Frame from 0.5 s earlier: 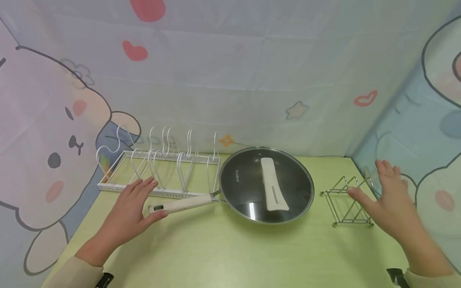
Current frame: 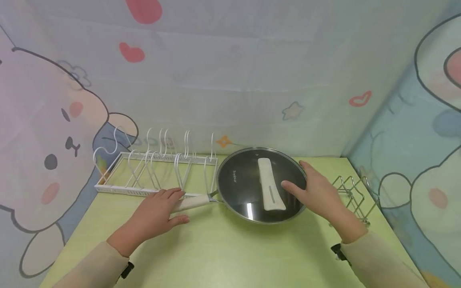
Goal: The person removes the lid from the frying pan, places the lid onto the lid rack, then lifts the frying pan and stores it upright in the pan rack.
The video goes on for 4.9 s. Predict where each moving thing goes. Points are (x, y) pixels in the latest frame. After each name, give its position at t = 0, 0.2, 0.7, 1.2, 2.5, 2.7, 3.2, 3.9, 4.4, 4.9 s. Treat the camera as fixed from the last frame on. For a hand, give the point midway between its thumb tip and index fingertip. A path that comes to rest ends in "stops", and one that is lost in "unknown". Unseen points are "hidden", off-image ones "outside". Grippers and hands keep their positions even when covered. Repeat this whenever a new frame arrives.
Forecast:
glass lid with cream handle: (263, 185) (263, 185) (263, 185) (264, 185) (264, 185) (264, 185) (264, 185) (264, 186) (263, 183) (264, 175)
right hand: (287, 169) (274, 169) (260, 174) (259, 176) (264, 173) (264, 173) (264, 170) (266, 172) (267, 172) (271, 168)

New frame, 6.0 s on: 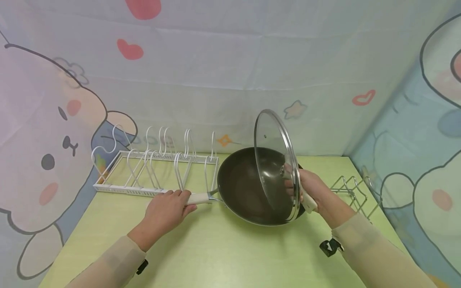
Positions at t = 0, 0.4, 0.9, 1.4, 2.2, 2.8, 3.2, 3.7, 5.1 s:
glass lid with cream handle: (277, 166) (281, 165) (288, 163) (294, 163) (299, 163) (307, 163) (312, 163) (321, 163) (364, 161)
left hand: (191, 200) (195, 196) (200, 193) (204, 195) (214, 197) (235, 203) (248, 207) (262, 208) (295, 212)
right hand: (279, 167) (283, 167) (287, 167) (291, 167) (296, 167) (305, 169) (309, 169) (315, 169) (357, 170)

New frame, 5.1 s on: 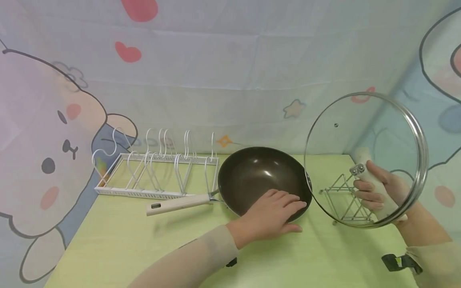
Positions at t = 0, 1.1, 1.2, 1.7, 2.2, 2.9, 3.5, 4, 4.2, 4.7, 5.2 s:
glass lid with cream handle: (365, 159) (397, 153) (401, 151) (406, 147) (396, 153) (387, 158) (379, 163) (372, 167) (372, 168) (377, 173) (378, 176)
left hand: (297, 211) (311, 216) (313, 216) (328, 219) (340, 212) (348, 207) stops
right hand: (358, 168) (384, 159) (386, 158) (392, 157) (385, 161) (378, 166) (372, 168) (365, 171) (365, 172) (371, 177) (371, 177)

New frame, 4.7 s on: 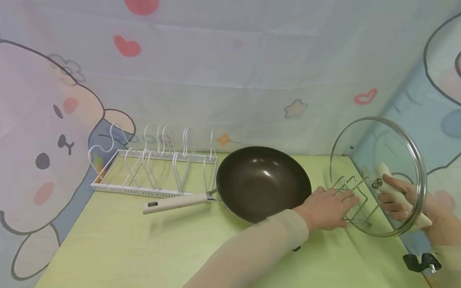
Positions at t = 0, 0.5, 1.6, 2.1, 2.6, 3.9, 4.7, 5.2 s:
left hand: (346, 208) (346, 209) (346, 208) (338, 206) (308, 186) (209, 170) (196, 191) (195, 194)

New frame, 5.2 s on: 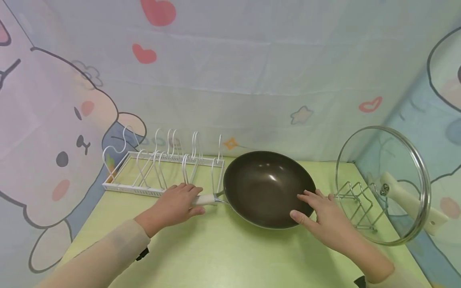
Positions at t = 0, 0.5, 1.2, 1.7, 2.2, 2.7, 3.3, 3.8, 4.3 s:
dark frying pan with cream handle: (269, 190) (269, 190) (270, 190) (270, 190) (269, 189) (268, 187) (265, 184) stops
left hand: (202, 196) (202, 198) (201, 201) (200, 202) (201, 205) (202, 212) (211, 222) (219, 221) (224, 219)
right hand: (289, 201) (286, 213) (283, 231) (277, 226) (274, 223) (277, 220) (285, 212) (287, 209) (290, 205)

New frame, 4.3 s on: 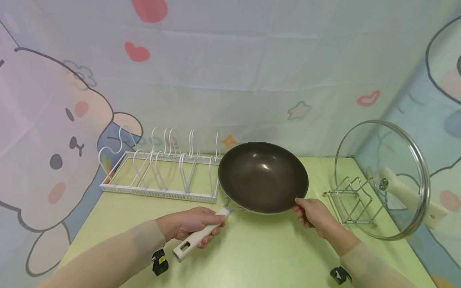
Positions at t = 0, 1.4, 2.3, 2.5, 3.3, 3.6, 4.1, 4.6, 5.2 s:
left hand: (223, 218) (256, 233) (264, 233) (264, 233) (266, 227) (265, 225) (264, 225) (264, 222) (264, 220)
right hand: (289, 202) (294, 187) (295, 184) (294, 186) (289, 227) (283, 235) (277, 248) (270, 255) (257, 256)

